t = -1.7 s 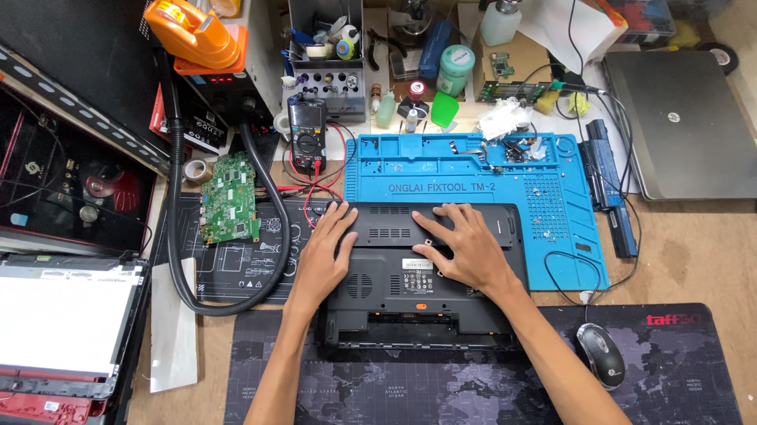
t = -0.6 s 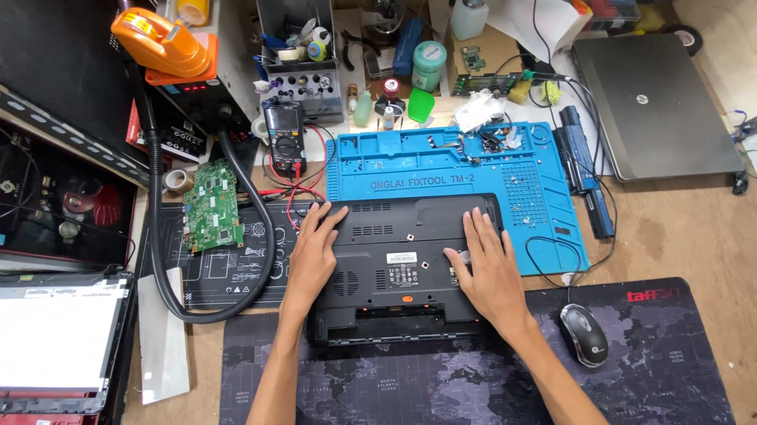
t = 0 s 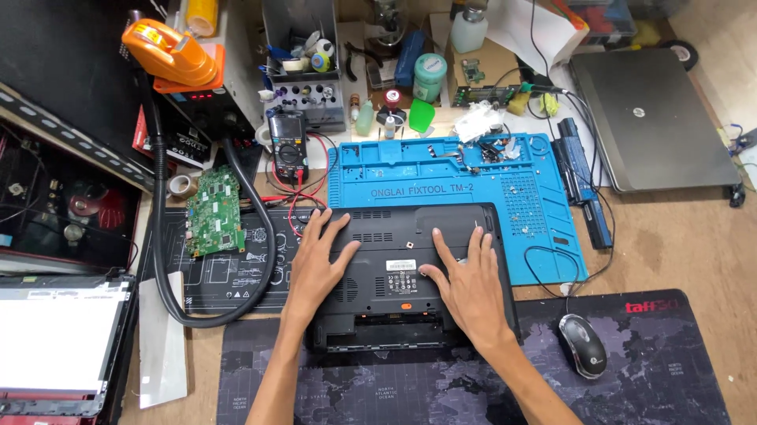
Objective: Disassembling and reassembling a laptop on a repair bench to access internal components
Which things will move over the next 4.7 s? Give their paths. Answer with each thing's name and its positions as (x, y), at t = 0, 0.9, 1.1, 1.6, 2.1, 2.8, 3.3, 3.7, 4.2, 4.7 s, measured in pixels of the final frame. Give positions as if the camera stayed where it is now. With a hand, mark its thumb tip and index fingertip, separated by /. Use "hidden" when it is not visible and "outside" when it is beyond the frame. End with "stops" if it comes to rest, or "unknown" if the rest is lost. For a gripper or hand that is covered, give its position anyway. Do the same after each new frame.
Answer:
precision screwdriver with dark handle: hidden hidden hidden hidden hidden (268, 110) (408, 162) (462, 225) (453, 233) (451, 233)
left hand: (357, 243)/(349, 219) (359, 236)/(351, 212) (332, 230)/(346, 214) (322, 230)/(330, 212) (320, 226)/(327, 211) (316, 225)/(326, 211) (319, 227)/(328, 213) (322, 228)/(332, 213) (364, 205)/(368, 193) (405, 165)/(408, 161)
right hand: (420, 270)/(436, 231) (391, 265)/(390, 229) (392, 265)/(391, 229) (375, 242)/(376, 214) (301, 171)/(284, 145) (287, 139)/(259, 113) (406, 166)/(408, 136) (483, 212)/(488, 199) (471, 220)/(481, 207) (472, 219)/(480, 208)

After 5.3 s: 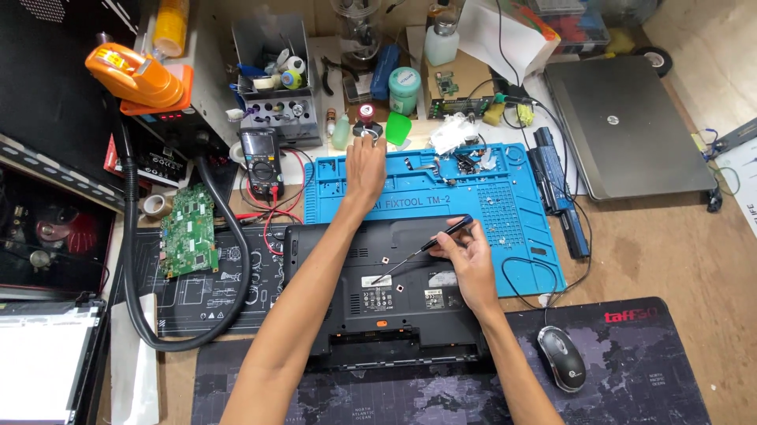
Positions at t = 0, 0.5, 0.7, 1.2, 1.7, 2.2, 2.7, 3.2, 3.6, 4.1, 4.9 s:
precision screwdriver with dark handle: (423, 248) (423, 249) (426, 248) (428, 239) (425, 242) (427, 243) (428, 242) (430, 240) (496, 220) (478, 226) (491, 234)
tiny screw: hidden hidden hidden (364, 252) (362, 257) (364, 258) (366, 258) (371, 255) (427, 241) (438, 248) (462, 259)
left hand: (374, 154)/(381, 149) (379, 160)/(383, 153) (377, 184)/(376, 183) (358, 264)/(365, 258) (354, 258)/(366, 255) (357, 258)/(367, 256) (358, 258)/(369, 256) (375, 264)/(368, 241) (399, 285)/(392, 251) (403, 286)/(394, 252) (403, 287)/(402, 254)
right hand: (441, 235)/(450, 223) (442, 235)/(450, 222) (445, 235)/(453, 224) (451, 233)/(461, 226) (450, 235)/(460, 227) (450, 236)/(460, 227) (449, 235)/(459, 228) (456, 232)/(468, 224) (518, 212)/(562, 198) (488, 221)/(517, 198) (499, 225)/(522, 205)

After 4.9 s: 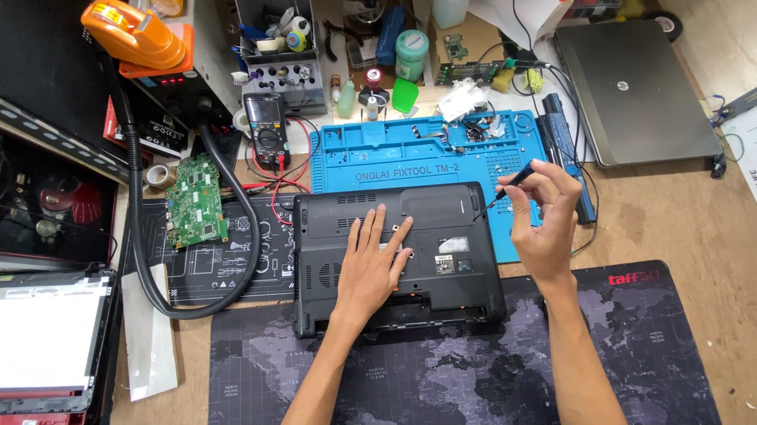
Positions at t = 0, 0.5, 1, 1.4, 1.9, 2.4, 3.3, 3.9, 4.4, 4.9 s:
precision screwdriver with dark handle: (504, 192) (504, 198) (506, 201) (504, 200) (504, 200) (507, 204) (504, 200) (501, 200) (521, 186) (448, 231)
right hand: (512, 184)/(537, 162) (521, 185)/(535, 172) (519, 196)/(546, 184) (524, 192)/(544, 181) (526, 190)/(541, 182) (515, 195)/(554, 186) (523, 191)/(544, 184) (513, 191)/(540, 179) (524, 180)/(562, 155) (444, 201)/(449, 172)

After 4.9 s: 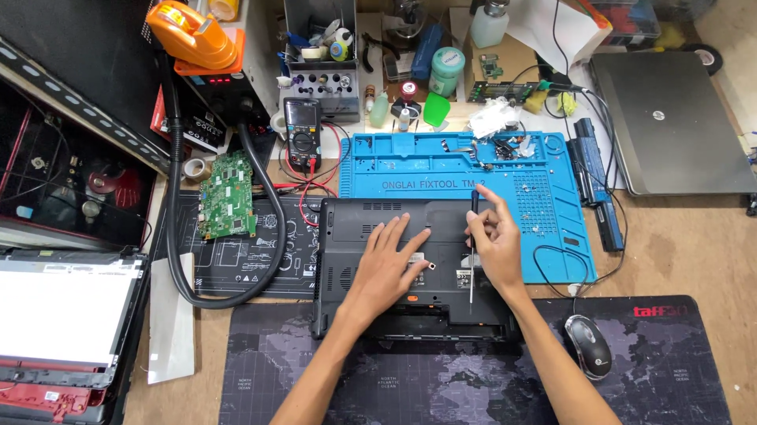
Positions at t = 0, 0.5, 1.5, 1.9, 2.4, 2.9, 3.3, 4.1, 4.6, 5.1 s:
precision screwdriver with dark handle: (473, 246) (473, 242) (472, 240) (473, 240) (474, 230) (465, 222) (465, 225) (367, 217) (353, 220) (358, 215)
tiny screw: hidden hidden hidden hidden hidden (406, 241) (402, 241) (349, 239) hidden hidden
left hand: (427, 263)/(429, 233) (407, 177)/(410, 165) (420, 136)/(420, 136) (416, 138)/(420, 136) (407, 227)/(406, 228) (399, 242)/(404, 239) (394, 244)/(401, 240) (336, 238)/(332, 216) stops
right hand: (471, 216)/(478, 188) (471, 214)/(477, 187) (474, 213)/(479, 185) (475, 212)/(481, 186) (493, 206)/(512, 186) (494, 214)/(501, 207) (491, 215)/(502, 213) (378, 213)/(389, 194) (342, 227)/(359, 200) (352, 217)/(366, 201)

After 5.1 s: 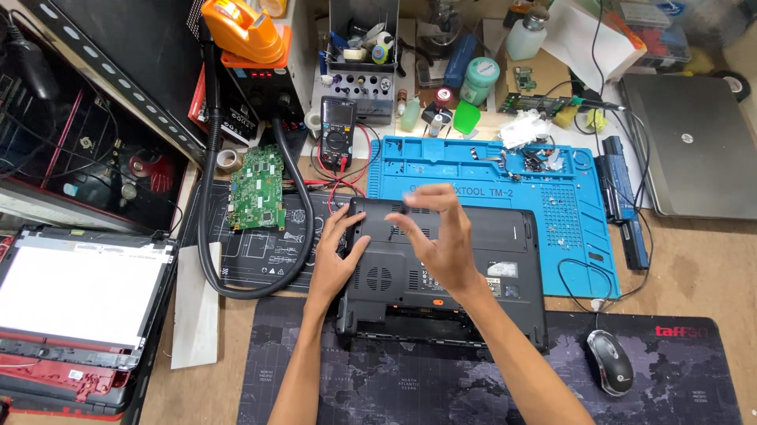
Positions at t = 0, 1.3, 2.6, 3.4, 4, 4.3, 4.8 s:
precision screwdriver with dark handle: (400, 215) (399, 218) (402, 218) (496, 238) stops
left hand: (367, 238)/(366, 214) (369, 238)/(366, 215) (370, 239)/(367, 215) (446, 178)/(444, 172) (445, 151)/(445, 140) (442, 152)/(446, 144) (454, 194)/(453, 194)
right hand: (393, 216)/(411, 201) (392, 215)/(406, 202) (395, 223)/(406, 198) (512, 222)/(538, 197) (510, 222)/(535, 196) (509, 223)/(535, 196) (520, 221)/(544, 199)

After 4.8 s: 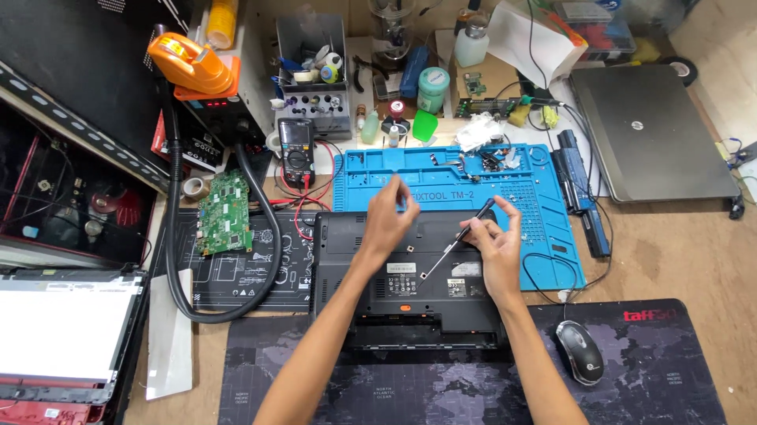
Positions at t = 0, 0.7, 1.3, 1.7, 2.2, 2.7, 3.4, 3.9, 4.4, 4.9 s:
precision screwdriver with dark handle: (458, 240) (463, 229) (472, 228) (425, 235) (418, 231) (422, 231) (422, 234) (422, 228) (422, 233) (417, 228)
left hand: (412, 201)/(411, 201) (402, 255)/(410, 251) (418, 272)/(400, 231) (410, 275)/(390, 241) stops
right hand: (477, 221)/(499, 198) (487, 220)/(519, 208) (496, 219)/(529, 204) (434, 231)/(446, 213) (423, 222)/(429, 205) (423, 228)/(441, 213) (431, 220)/(444, 211) (431, 215)/(439, 203) (424, 224)/(442, 213) (424, 217)/(431, 206)

